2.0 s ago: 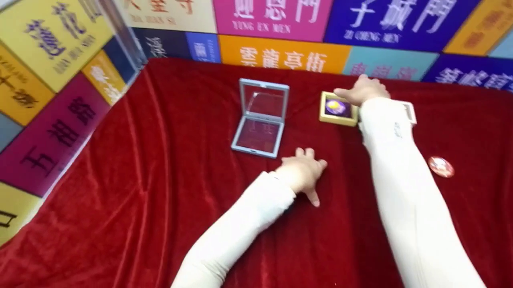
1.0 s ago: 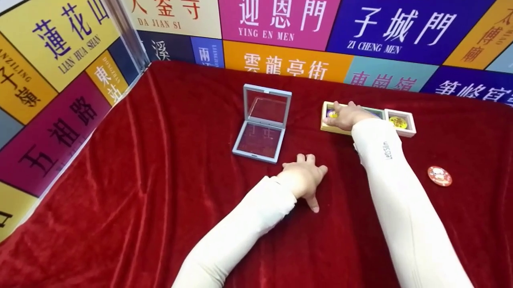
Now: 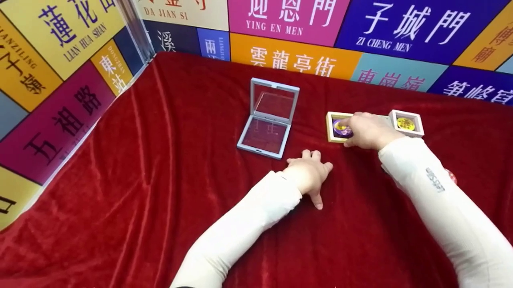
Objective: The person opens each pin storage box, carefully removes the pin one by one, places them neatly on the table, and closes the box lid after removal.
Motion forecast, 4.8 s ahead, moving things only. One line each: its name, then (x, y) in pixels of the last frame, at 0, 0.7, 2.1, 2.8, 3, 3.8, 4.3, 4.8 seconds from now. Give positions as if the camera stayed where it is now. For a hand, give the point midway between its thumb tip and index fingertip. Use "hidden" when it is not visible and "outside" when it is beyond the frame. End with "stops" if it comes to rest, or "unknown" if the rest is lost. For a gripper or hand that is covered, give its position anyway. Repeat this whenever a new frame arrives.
yellow pin display box: (345, 128) (343, 149) (349, 206) stops
round purple pin: (343, 128) (341, 148) (345, 202) stops
small green box with purple pin: (383, 122) (379, 144) (392, 171) (375, 133) (377, 120) (381, 119) stops
left hand: (329, 184) (328, 184) (326, 185) (326, 184) (324, 185) (348, 201) (342, 202) (343, 206)
right hand: (346, 132) (354, 158) (391, 193) (383, 140) (380, 128) (367, 146) (353, 185) (354, 188)

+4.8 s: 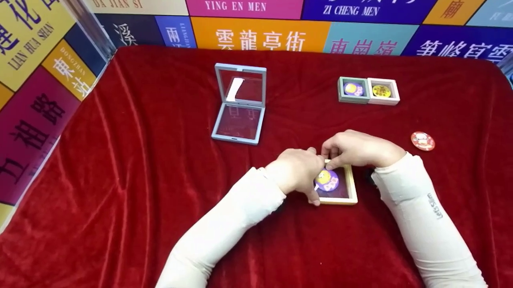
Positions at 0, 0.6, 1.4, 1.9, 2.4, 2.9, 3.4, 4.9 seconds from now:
yellow pin display box: (334, 182) (339, 181) (334, 174) (335, 174) (348, 176) (344, 171) (335, 167) (323, 167)
round purple pin: (326, 180) (335, 180) (331, 172) (336, 176) (346, 178) (342, 174) (330, 170) hidden
left hand: (324, 182) (327, 185) (339, 187) (333, 182) (338, 175) (333, 185) (325, 187) (330, 164)
right hand: (333, 163) (339, 152) (347, 156) (362, 164) (371, 166) (365, 155) (340, 142) (330, 155)

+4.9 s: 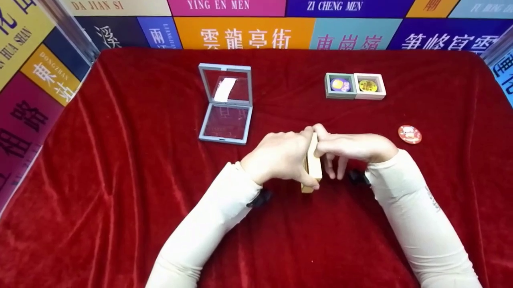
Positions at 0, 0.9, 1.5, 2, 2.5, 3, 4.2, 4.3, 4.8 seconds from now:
yellow pin display box: (312, 164) (312, 163) (314, 165) (318, 166) (318, 163) (324, 165) (327, 171) stops
right hand: (318, 151) (317, 144) (320, 141) (324, 141) (330, 138) (348, 146) (356, 159) (355, 159) (352, 154)

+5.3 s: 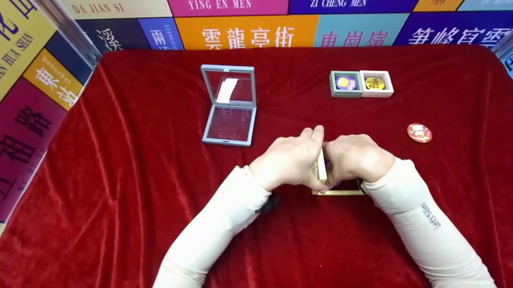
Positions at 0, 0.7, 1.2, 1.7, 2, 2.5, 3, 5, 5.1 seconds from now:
round purple pin: hidden hidden hidden (333, 171) (335, 169) (359, 147) (382, 134) (457, 125) (456, 127)
right hand: (331, 174) (334, 177) (334, 176) (344, 173) (344, 169) (362, 149) (384, 135) (457, 122) (456, 123)

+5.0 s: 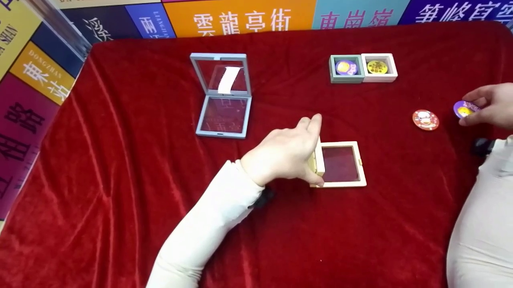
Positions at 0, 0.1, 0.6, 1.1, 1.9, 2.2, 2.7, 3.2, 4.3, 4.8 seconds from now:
yellow pin display box: (335, 164) (335, 164) (335, 164) (335, 164) (335, 164) (335, 164) (335, 165) (332, 161) (324, 150) (321, 148)
round purple pin: (466, 110) (464, 112) (453, 118) stops
left hand: (325, 146) (325, 146) (325, 146) (326, 146) (325, 146) (327, 146) (329, 145) (311, 147) (311, 141) (333, 178)
right hand: (466, 106) (464, 108) (455, 114) (452, 114) (397, 111) (341, 135) (336, 145) (353, 156) (349, 161) (348, 161)

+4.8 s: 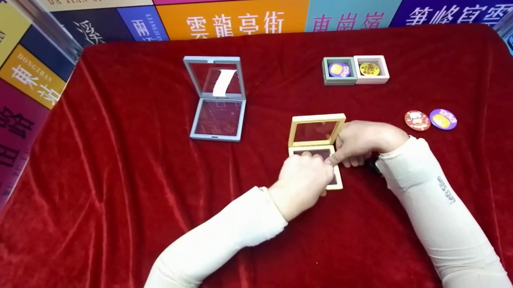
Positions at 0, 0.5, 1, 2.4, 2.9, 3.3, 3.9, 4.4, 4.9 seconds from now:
yellow pin display box: (315, 150) (296, 130) (285, 120) (264, 104) stops
small green box with purple pin: (339, 71) (339, 71) (339, 71) (339, 71) (339, 71) (339, 71) (337, 70) (335, 69) (334, 83)
left hand: (328, 179) (305, 158) (290, 146) (272, 130) (318, 164) (319, 179) stops
right hand: (343, 162) (342, 163) (342, 162) (341, 161) (342, 161) (341, 161) (341, 68) (337, 68) (340, 81)

